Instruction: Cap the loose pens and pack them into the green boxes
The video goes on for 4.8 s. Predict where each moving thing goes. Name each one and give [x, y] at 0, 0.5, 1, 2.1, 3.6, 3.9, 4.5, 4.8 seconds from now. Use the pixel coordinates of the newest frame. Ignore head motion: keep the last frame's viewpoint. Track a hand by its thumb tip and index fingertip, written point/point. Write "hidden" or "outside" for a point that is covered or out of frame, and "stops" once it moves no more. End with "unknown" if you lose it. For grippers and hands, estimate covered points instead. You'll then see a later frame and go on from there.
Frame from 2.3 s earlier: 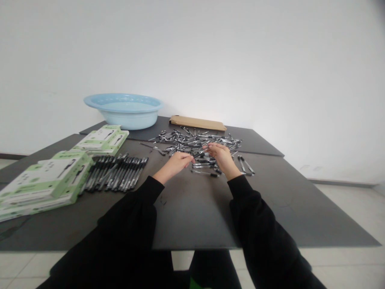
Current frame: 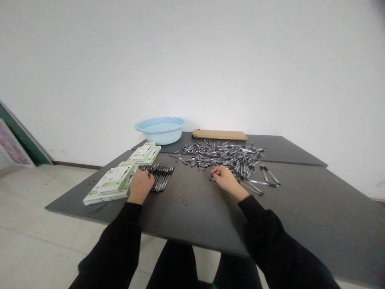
clear pen with black grip: hidden hidden hidden hidden [155, 165] [156, 166] [161, 165] [181, 171]
thin pen ink refill: [173, 157] [173, 157] [173, 157] [173, 157] hidden [174, 155] [174, 131] [203, 143]
left hand: [151, 174]/[149, 179] [154, 173]/[152, 176] [164, 171]/[161, 165] [165, 173]/[159, 166] [152, 174]/[157, 177] [153, 174]/[157, 177] [158, 176]/[163, 174] [178, 177]/[181, 178]
right hand: [216, 175]/[211, 174] [217, 176]/[211, 176] [223, 174]/[217, 174] [223, 177]/[220, 178] [172, 157]/[174, 156] [173, 157]/[174, 156] [176, 135]/[174, 137] [202, 140]/[211, 151]

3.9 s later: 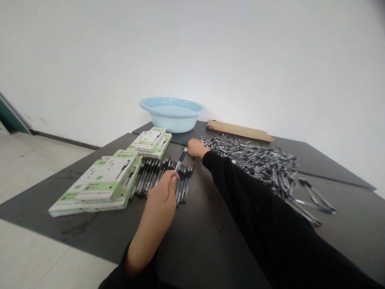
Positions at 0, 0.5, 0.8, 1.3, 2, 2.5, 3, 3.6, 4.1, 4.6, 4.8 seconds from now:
clear pen with black grip: [179, 165] [185, 164] [215, 177] [268, 194] [271, 201] [272, 203] [273, 203] [271, 200] [274, 200] [248, 173] [236, 164]
thin pen ink refill: [188, 148] [201, 116] [260, 141] [323, 179] [320, 194] [319, 196] [313, 203] [313, 199] hidden hidden hidden
left hand: [174, 178]/[179, 181] [182, 180]/[186, 176] [213, 187]/[214, 188] [270, 200]/[268, 201] [272, 206]/[270, 210] [274, 206]/[272, 214] [277, 206]/[274, 215] [276, 204]/[270, 212] [275, 203]/[268, 209] [254, 180]/[253, 183] [241, 168]/[241, 171]
right hand: [188, 149]/[188, 148] [202, 122]/[199, 124] [256, 136]/[266, 154] [328, 160]/[335, 184] [332, 158]/[331, 185] [331, 158]/[330, 186] [317, 164]/[314, 191] [304, 171]/[300, 190] [284, 175]/[277, 190] [272, 171]/[265, 169] [251, 171]/[243, 168]

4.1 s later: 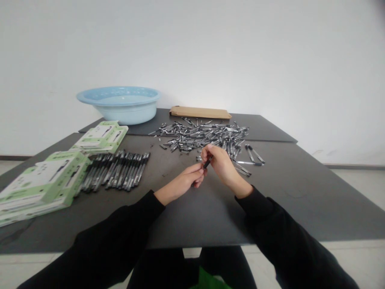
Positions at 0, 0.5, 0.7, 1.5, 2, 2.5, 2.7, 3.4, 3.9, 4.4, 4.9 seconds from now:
clear pen with black grip: [204, 167] [185, 150] [175, 144] [175, 145] [180, 154] [179, 153] [180, 154] [177, 153] [180, 155] [191, 165] [192, 166]
thin pen ink refill: hidden hidden hidden hidden [193, 157] [190, 157] [188, 154] [184, 154] [192, 159] [199, 177] [199, 180]
clear pen cap with black clip: hidden hidden hidden [193, 146] [201, 158] [195, 157] [192, 155] [194, 154] [205, 148] [205, 152] [208, 151]
left hand: [206, 170]/[205, 175] [190, 155]/[190, 158] [179, 147]/[180, 150] [181, 150]/[180, 153] [192, 153]/[187, 160] [191, 153]/[189, 158] [188, 155]/[187, 157] [185, 152]/[183, 160] [191, 157]/[188, 164] [201, 172]/[196, 177] [200, 175]/[195, 181]
right hand: [207, 145]/[205, 159] [208, 145]/[205, 144] [200, 148]/[195, 148] [194, 148]/[191, 149] [197, 159]/[193, 157] [194, 160]/[191, 157] [190, 161]/[190, 156] [194, 159]/[193, 155] [205, 146]/[203, 148] [204, 153]/[205, 153] [207, 150]/[207, 152]

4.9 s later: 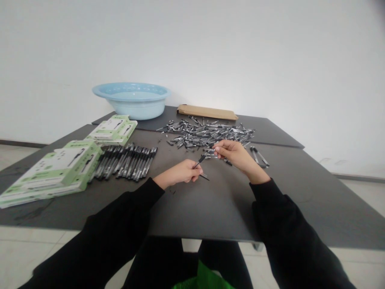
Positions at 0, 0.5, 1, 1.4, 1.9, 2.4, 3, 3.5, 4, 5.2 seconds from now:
clear pen cap with black clip: [214, 149] [214, 150] [213, 152] [210, 156] stops
right hand: [214, 148]/[213, 150] [212, 149]/[213, 152] [210, 152]/[212, 154] [208, 157]/[209, 156] [208, 155]/[207, 154] [206, 156]/[208, 154] [206, 156]/[206, 154] [208, 156]/[208, 155] [207, 155]/[209, 158] [207, 154]/[212, 159]

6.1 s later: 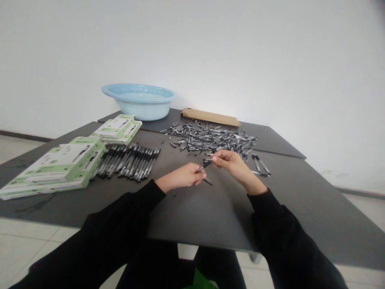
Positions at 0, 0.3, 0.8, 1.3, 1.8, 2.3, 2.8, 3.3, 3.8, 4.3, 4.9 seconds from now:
clear pen with black grip: [202, 167] [202, 167] [202, 166] [201, 166] [194, 158] [189, 155] [196, 156] [200, 157] [200, 159] [203, 164] [206, 167]
thin pen ink refill: [207, 181] [207, 182] [207, 181] [206, 181] [204, 166] [203, 161] hidden hidden hidden hidden hidden
clear pen cap with black clip: [213, 159] [213, 158] [212, 158] [213, 158] [216, 149] [214, 152] [212, 154] [217, 153] [218, 152] [218, 154] [215, 162]
left hand: [208, 176]/[202, 183] [208, 177]/[201, 184] [209, 176]/[200, 183] [207, 174]/[199, 181] [203, 162]/[199, 169] [203, 157]/[200, 161] [200, 157]/[202, 163] [201, 161]/[201, 165] [201, 162]/[202, 166] [204, 166]/[205, 172] [205, 170]/[204, 177]
right hand: [210, 159]/[212, 162] [210, 158]/[213, 163] [210, 157]/[210, 159] [210, 157]/[211, 161] [214, 151]/[213, 150] [201, 164]/[202, 161] [209, 155]/[211, 156] [216, 153]/[215, 154] [218, 155]/[216, 150] [219, 153]/[218, 155] [212, 159]/[211, 165]

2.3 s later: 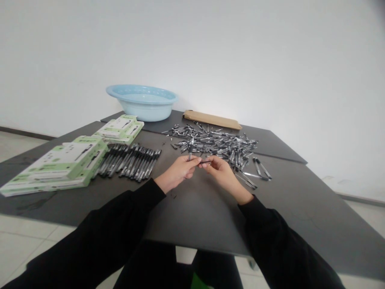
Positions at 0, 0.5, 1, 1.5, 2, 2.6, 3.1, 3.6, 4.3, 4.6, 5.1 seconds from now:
clear pen with black grip: [190, 157] [197, 158] [200, 159] [201, 161] [204, 166] [206, 170] [208, 169] [207, 169] [152, 146] [121, 150] hidden
clear pen cap with black clip: [215, 155] [213, 157] [218, 156] [218, 155] [219, 157] [215, 165] [216, 166] [215, 165] [158, 139] hidden hidden
left hand: [204, 159]/[201, 163] [200, 159]/[202, 165] [201, 163]/[202, 167] [202, 164]/[203, 168] [204, 168]/[206, 174] [205, 173]/[204, 179] [207, 174]/[205, 181] [204, 173]/[206, 176] [152, 149]/[150, 153] [122, 149]/[119, 154] [134, 153]/[129, 150]
right hand: [202, 166]/[203, 163] [210, 157]/[212, 158] [217, 155]/[216, 157] [219, 158]/[217, 153] [220, 156]/[219, 158] [212, 161]/[211, 167] [216, 159]/[206, 165] [218, 154]/[203, 159] [217, 154]/[213, 158] [207, 165]/[204, 167] [207, 167]/[203, 169]

